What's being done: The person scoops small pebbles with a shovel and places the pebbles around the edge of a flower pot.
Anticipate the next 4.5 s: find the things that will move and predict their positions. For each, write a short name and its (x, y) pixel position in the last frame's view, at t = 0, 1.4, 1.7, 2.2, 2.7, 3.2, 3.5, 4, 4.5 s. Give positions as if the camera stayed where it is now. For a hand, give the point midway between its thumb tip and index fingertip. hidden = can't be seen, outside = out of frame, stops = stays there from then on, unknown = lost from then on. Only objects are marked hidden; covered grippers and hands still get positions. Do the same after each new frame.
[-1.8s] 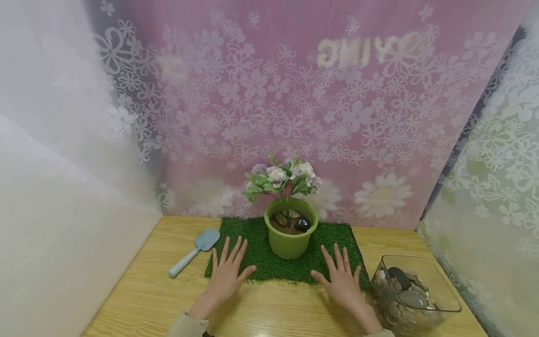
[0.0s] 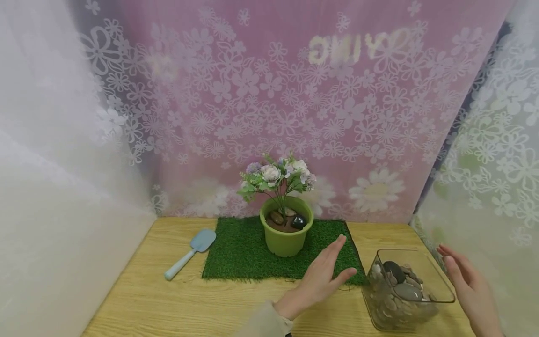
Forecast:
clear plastic container of pebbles: (406, 290) (407, 290) (407, 290) (403, 294) (395, 295) (379, 293) (374, 292) (362, 290) (352, 289)
flat gray oval pebble: (408, 292) (408, 291) (408, 292) (403, 297) (395, 296) (379, 294) (373, 293) (361, 291) (349, 291)
left hand: (356, 251) (393, 272) (393, 272) (388, 275) (380, 276) (365, 274) (359, 274) (348, 271) (334, 270)
right hand: (445, 249) (435, 261) (436, 261) (433, 266) (424, 266) (410, 265) (404, 264) (394, 263) (382, 263)

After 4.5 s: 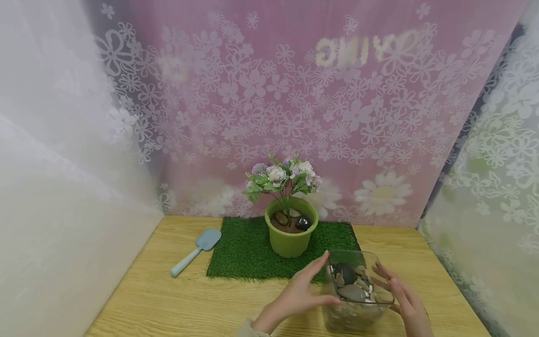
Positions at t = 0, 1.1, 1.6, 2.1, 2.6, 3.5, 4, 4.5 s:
clear plastic container of pebbles: (355, 291) (323, 286) (309, 284) (297, 281) (292, 280) stops
flat gray oval pebble: (352, 293) (316, 288) (303, 285) (291, 282) (286, 280) stops
left hand: (338, 272) (305, 267) (292, 263) (282, 261) (277, 259) stops
right hand: (387, 266) (352, 266) (339, 263) (326, 260) (321, 259) (319, 256) (319, 258) (315, 259)

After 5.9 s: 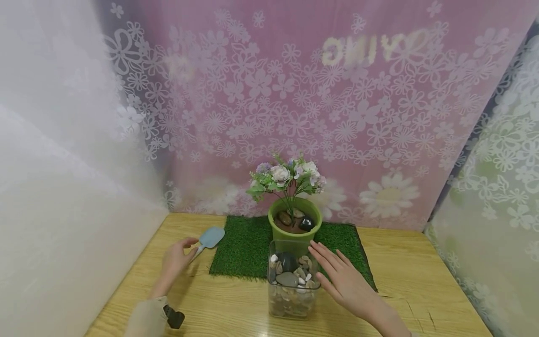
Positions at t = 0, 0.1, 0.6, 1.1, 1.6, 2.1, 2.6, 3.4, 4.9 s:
small light blue shovel: (205, 243) (205, 243) (206, 243) (205, 242) (201, 241) (199, 234) (213, 225) (247, 221) (274, 237)
left hand: (205, 244) (201, 246) (197, 258) (194, 257) (189, 253) (187, 242) (201, 231) (231, 221) (262, 224)

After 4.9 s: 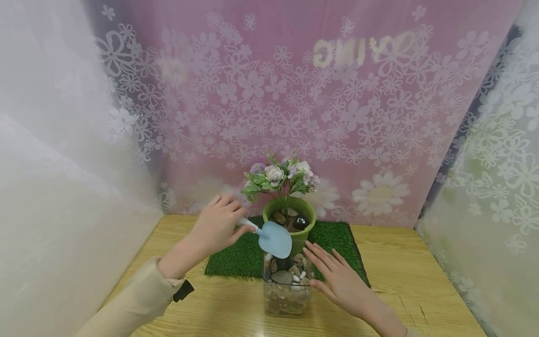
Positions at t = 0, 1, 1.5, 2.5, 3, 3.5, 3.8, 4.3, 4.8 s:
small light blue shovel: (267, 235) (277, 248) (276, 256) (281, 250) (278, 257) (279, 263) stops
flat gray oval pebble: (282, 277) (282, 277) (282, 277) (282, 277) (288, 278) (293, 280) (296, 280) stops
left hand: (256, 223) (274, 233) (277, 239) (276, 234) (274, 241) (275, 246) (270, 246) (268, 251) (271, 251)

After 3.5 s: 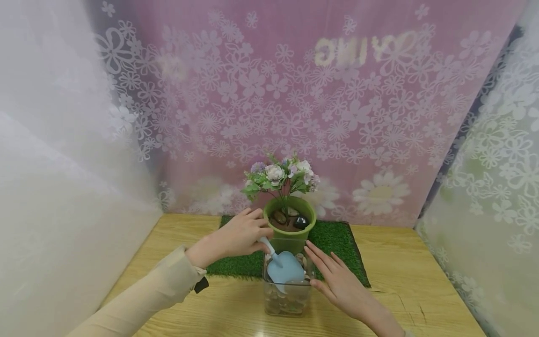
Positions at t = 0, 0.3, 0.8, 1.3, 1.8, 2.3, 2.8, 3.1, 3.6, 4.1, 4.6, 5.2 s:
flat gray oval pebble: (295, 280) (297, 280) (298, 279) (299, 278) (298, 278) (297, 278) (298, 276) (299, 279) (299, 276) (299, 274) (299, 273) (293, 269)
left hand: (276, 246) (271, 245) (269, 251) (271, 251) (273, 252) (270, 254) (268, 253) (269, 255) (266, 256) (269, 258) (269, 257) (262, 257)

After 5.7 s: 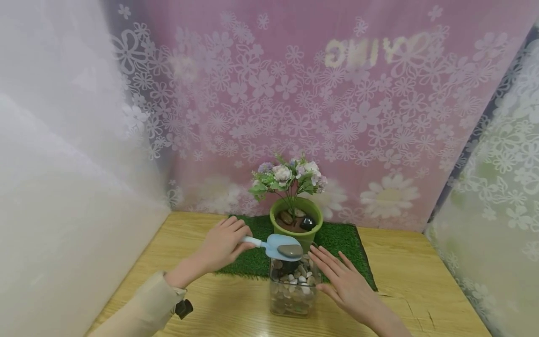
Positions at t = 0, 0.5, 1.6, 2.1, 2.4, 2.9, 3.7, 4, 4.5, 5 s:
small light blue shovel: (275, 246) (270, 227) (284, 219) (286, 219) (281, 214) (279, 206) (278, 237) (280, 247) (287, 253) (287, 252)
flat gray oval pebble: (291, 250) (286, 230) (296, 224) (302, 229) stops
left hand: (258, 243) (256, 225) (275, 213) (280, 210) (275, 204) (265, 205) (264, 228) (269, 234) (285, 236) (283, 237)

